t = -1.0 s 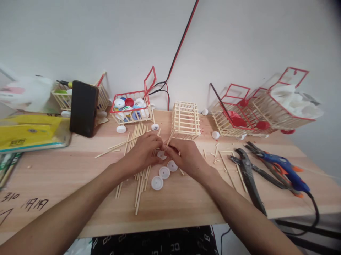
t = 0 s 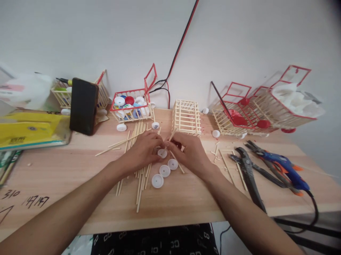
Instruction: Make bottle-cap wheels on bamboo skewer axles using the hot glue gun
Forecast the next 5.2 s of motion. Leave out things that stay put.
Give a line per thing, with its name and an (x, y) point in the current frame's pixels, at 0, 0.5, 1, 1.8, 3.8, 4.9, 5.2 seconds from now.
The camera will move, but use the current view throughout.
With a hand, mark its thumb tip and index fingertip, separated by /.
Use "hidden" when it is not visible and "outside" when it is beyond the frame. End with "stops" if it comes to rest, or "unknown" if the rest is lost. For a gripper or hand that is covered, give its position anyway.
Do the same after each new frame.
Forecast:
blue hot glue gun: (283, 165) (283, 165) (283, 165) (283, 165) hidden (297, 148) (235, 135)
short bamboo skewer axle: (170, 139) (169, 137) (169, 138) (168, 140) (167, 141) (163, 141) (162, 141)
left hand: (163, 157)/(167, 150) (160, 143)/(165, 136) (168, 149)/(168, 147) (167, 148)/(166, 150) (166, 149)/(165, 152) stops
right hand: (166, 143)/(172, 150) (166, 142)/(165, 141) (167, 142)/(168, 146) (252, 135)/(236, 119) unknown

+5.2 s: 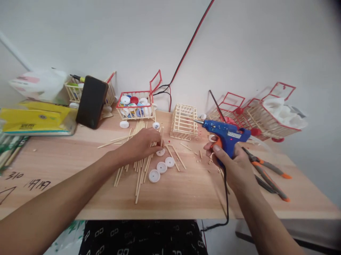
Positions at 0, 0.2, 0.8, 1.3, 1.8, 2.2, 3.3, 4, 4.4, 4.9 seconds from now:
blue hot glue gun: (226, 135) (212, 137) (209, 150) (195, 151) (187, 151) (186, 151) (185, 144) (183, 143) (185, 145) (189, 147)
right hand: (213, 146)/(212, 142) (204, 148)/(203, 148) (203, 163)/(202, 164) (196, 158)/(195, 169) (188, 155)/(191, 170) (186, 156)/(193, 169) (184, 148)/(194, 160) (183, 147)/(191, 158) (185, 149)/(195, 160) (189, 153)/(200, 165)

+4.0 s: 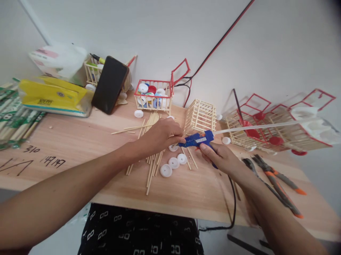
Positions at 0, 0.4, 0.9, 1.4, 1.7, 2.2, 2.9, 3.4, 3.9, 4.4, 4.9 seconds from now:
blue hot glue gun: (200, 141) (202, 143) (207, 146) (198, 161) (195, 160) (192, 161) (194, 162) (206, 149) (200, 141) (202, 139) (202, 138)
right hand: (201, 145)/(206, 157) (203, 147)/(210, 160) (208, 152)/(216, 166) (195, 168)/(194, 160) (192, 168)/(193, 161) (188, 168)/(194, 165) (190, 169)/(194, 164) (204, 156)/(211, 168) (200, 145)/(208, 159) (203, 143)/(204, 157) (202, 141)/(205, 155)

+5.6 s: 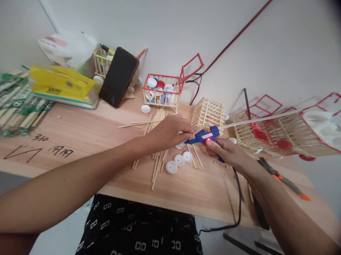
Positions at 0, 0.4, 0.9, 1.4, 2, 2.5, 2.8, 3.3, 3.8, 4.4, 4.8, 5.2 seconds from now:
blue hot glue gun: (207, 136) (208, 134) (206, 133) (206, 132) (211, 131) (209, 134) (208, 134) (206, 133) (206, 132) (217, 134) (224, 137) (226, 141)
left hand: (196, 137)/(192, 140) (196, 138)/(191, 140) (196, 136)/(191, 140) (195, 137)/(191, 141) (196, 138)/(191, 140) (196, 138)/(192, 141) (196, 138)/(192, 141) (195, 138)/(191, 140) (196, 138)/(191, 140) (195, 140)/(189, 142) (201, 143)/(191, 140) (198, 122)/(194, 125)
right hand: (207, 141)/(215, 153) (209, 139)/(213, 152) (205, 139)/(214, 149) (206, 138)/(212, 149) (210, 136)/(219, 148) (208, 139)/(217, 152) (207, 139)/(216, 151) (205, 138)/(214, 149) (204, 138)/(214, 146) (220, 138)/(217, 149) (218, 146)/(220, 148) (216, 149)/(215, 149)

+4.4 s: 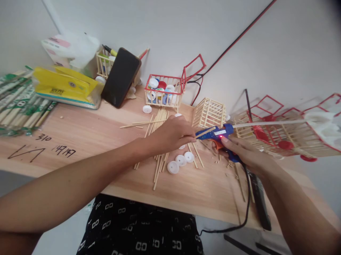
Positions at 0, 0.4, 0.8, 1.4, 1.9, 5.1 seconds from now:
blue hot glue gun: (218, 135) (226, 137) (228, 141) (240, 144) (238, 145) (234, 155)
left hand: (197, 140)/(191, 142) (203, 143)/(193, 140) (200, 122)/(196, 125) outside/(327, 245) (317, 213)/(287, 209) (278, 124)/(296, 123)
right hand: (222, 139)/(219, 150) (220, 146)/(221, 149) (217, 150)/(217, 149) (261, 184)/(235, 174) (262, 177)/(228, 166) (216, 148)/(210, 153)

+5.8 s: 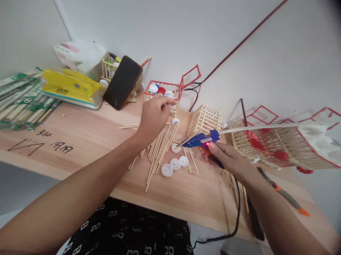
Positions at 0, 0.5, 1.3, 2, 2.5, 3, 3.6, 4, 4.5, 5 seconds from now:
blue hot glue gun: (205, 141) (204, 139) (201, 138) (200, 138) (200, 137) (199, 136) (199, 136) (201, 137) (204, 142) (205, 157)
right hand: (207, 144)/(209, 159) (205, 143)/(209, 157) (203, 143)/(207, 156) (202, 144)/(209, 155) (201, 143)/(211, 155) (201, 142)/(210, 152) (201, 142)/(211, 152) (203, 143)/(213, 153) (205, 147)/(216, 158) (203, 164)/(211, 173)

